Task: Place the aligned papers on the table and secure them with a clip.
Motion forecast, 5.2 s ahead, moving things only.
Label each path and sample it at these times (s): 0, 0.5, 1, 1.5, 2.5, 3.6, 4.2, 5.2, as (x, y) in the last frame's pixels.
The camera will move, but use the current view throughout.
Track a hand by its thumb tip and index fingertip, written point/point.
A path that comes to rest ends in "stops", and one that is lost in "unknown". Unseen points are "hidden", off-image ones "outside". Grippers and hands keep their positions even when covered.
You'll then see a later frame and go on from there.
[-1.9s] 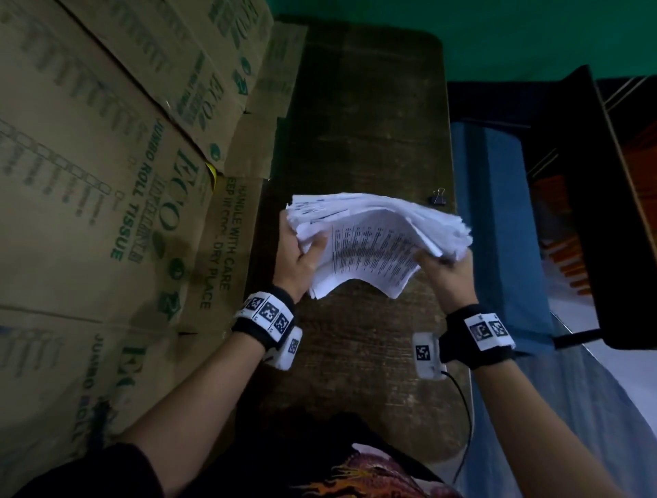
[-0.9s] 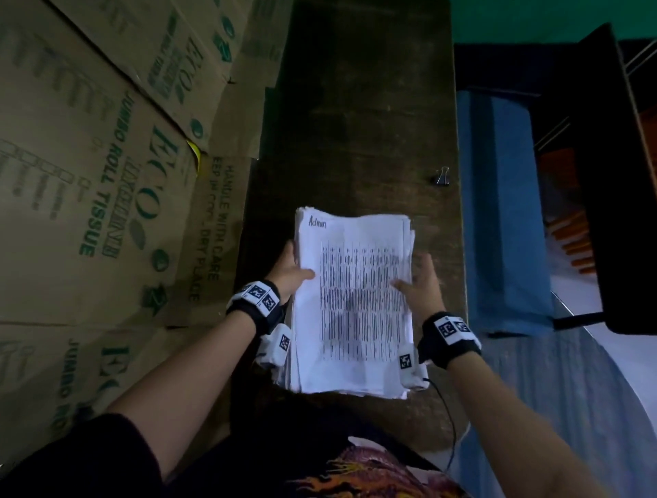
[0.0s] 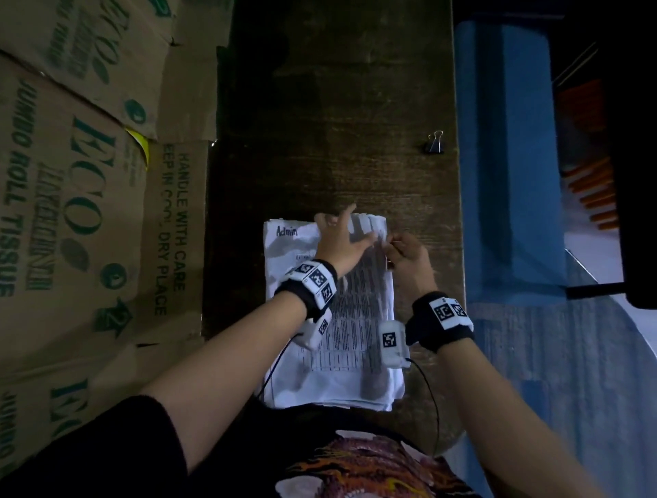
stack of printed white papers: (334, 313) (334, 314) (333, 314) (333, 311) (510, 211) (332, 284) (337, 311) (326, 307)
left hand: (374, 232)/(353, 206) (370, 235)/(358, 217) (359, 237)/(356, 219) (358, 239)/(352, 231) (396, 219)/(390, 179) (269, 278)/(256, 259) (274, 303)/(266, 292) (274, 287)/(281, 276)
right hand: (385, 246)/(384, 247) (378, 244)/(375, 256) (377, 239)/(372, 248) (368, 249)/(368, 246) (610, 218)/(647, 204) (385, 252)/(392, 238) (390, 293)/(397, 284) (377, 259)/(376, 268)

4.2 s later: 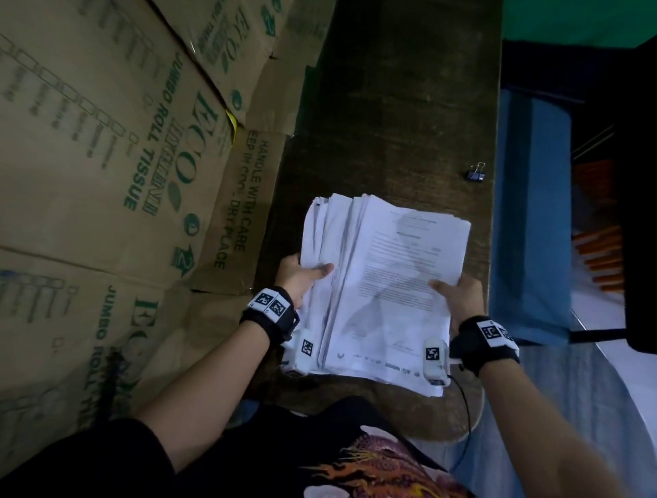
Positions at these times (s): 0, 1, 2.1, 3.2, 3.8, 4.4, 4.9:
stack of printed white papers: (380, 290) (370, 285) (363, 236) (375, 289) (411, 217) (411, 227) (415, 218)
left hand: (331, 269)/(324, 259) (330, 258)/(336, 251) (308, 240)/(291, 223) (347, 284)/(319, 268) (346, 244)/(341, 224) (368, 235)/(359, 196) (369, 222)/(367, 190)
right hand: (427, 284)/(433, 279) (425, 248)/(416, 262) (398, 252)/(408, 236) (400, 286)/(432, 288) (448, 262)/(454, 252) (459, 249)/(475, 214) (462, 232)/(471, 212)

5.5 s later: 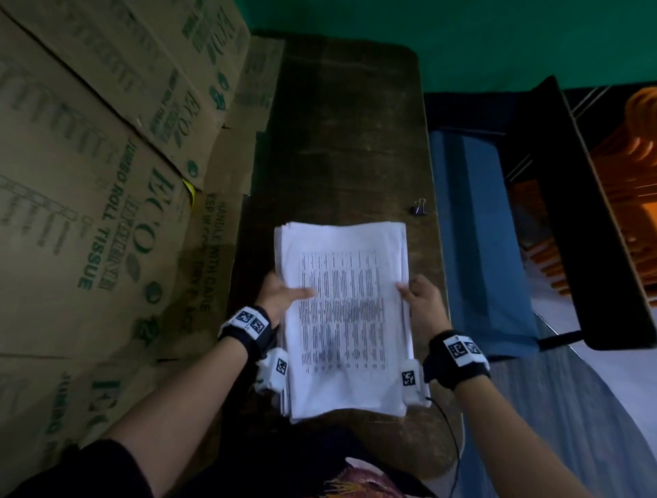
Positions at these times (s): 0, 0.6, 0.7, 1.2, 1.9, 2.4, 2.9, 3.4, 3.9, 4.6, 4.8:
stack of printed white papers: (344, 318) (340, 341) (339, 339) (340, 345) (342, 345) (368, 327) (332, 345) (336, 344) (358, 256) (356, 266) (352, 270)
left hand: (318, 293)/(310, 273) (378, 314)/(342, 287) (391, 317)/(350, 292) (361, 313)/(350, 294) (378, 323)/(349, 300) (331, 291)/(337, 293) (302, 335)/(280, 312) (308, 327)/(286, 318) (302, 279)/(294, 259) (310, 276)/(308, 257) (305, 277)/(297, 253)
right hand: (395, 282)/(398, 283) (385, 309)/(377, 315) (384, 310)/(375, 313) (368, 312)/(372, 309) (454, 308)/(450, 300) (410, 306)/(407, 287) (357, 340)/(384, 308) (361, 332)/(376, 327) (393, 288)/(399, 276) (378, 298)/(386, 279) (386, 297)/(390, 282)

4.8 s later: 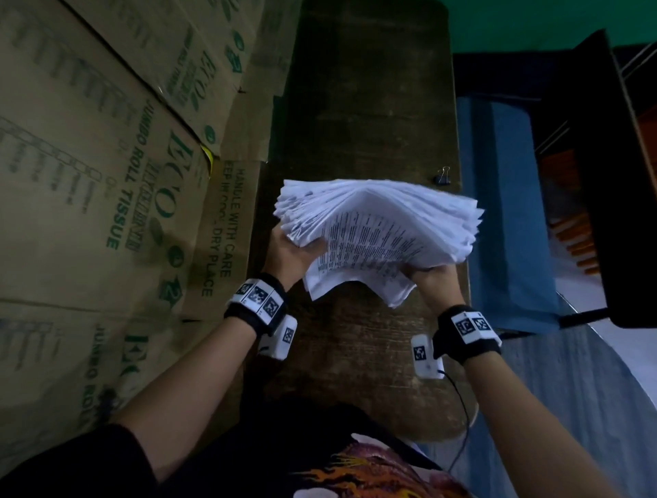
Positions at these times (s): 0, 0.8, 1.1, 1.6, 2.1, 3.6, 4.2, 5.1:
stack of printed white papers: (372, 236) (371, 230) (378, 224) (370, 228) (364, 253) (356, 274) stops
black binder clip: (442, 178) (442, 178) (442, 178) (442, 178) (442, 178) (442, 178) (438, 177) (351, 202)
left hand: (324, 242)/(317, 217) (330, 277)/(322, 244) (323, 276)/(315, 262) (319, 230)/(316, 209) (329, 239)/(314, 213) (312, 215)/(310, 200) (322, 210)/(316, 202) (328, 210)/(319, 212)
right hand: (405, 265)/(410, 249) (419, 235)/(431, 201) (427, 219)/(436, 204) (426, 241)/(426, 203) (404, 242)/(410, 224) (379, 215)/(393, 198) (438, 181)/(443, 168) (356, 200)/(353, 196)

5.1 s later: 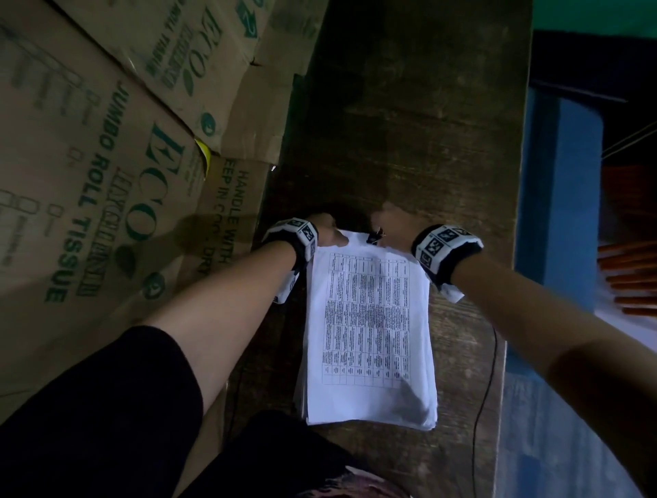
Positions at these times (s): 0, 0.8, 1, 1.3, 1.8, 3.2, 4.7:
stack of printed white papers: (368, 329) (367, 327) (367, 330) (367, 333) (364, 330) (383, 276) (461, 181)
black binder clip: (375, 237) (378, 231) (377, 229) (382, 240) (375, 238) (401, 179) (485, 113)
left hand: (345, 242)/(334, 240) (347, 248)/(349, 238) (350, 251)/(349, 239) (350, 255)/(351, 245) (346, 250)/(348, 230) (352, 273)/(347, 245) (429, 215)/(421, 182)
right hand: (381, 237)/(379, 229) (385, 235)/(391, 225) (384, 229)/(392, 221) (385, 238)/(393, 228) (383, 235)/(383, 229) (421, 274)/(443, 243) (470, 231)/(490, 202)

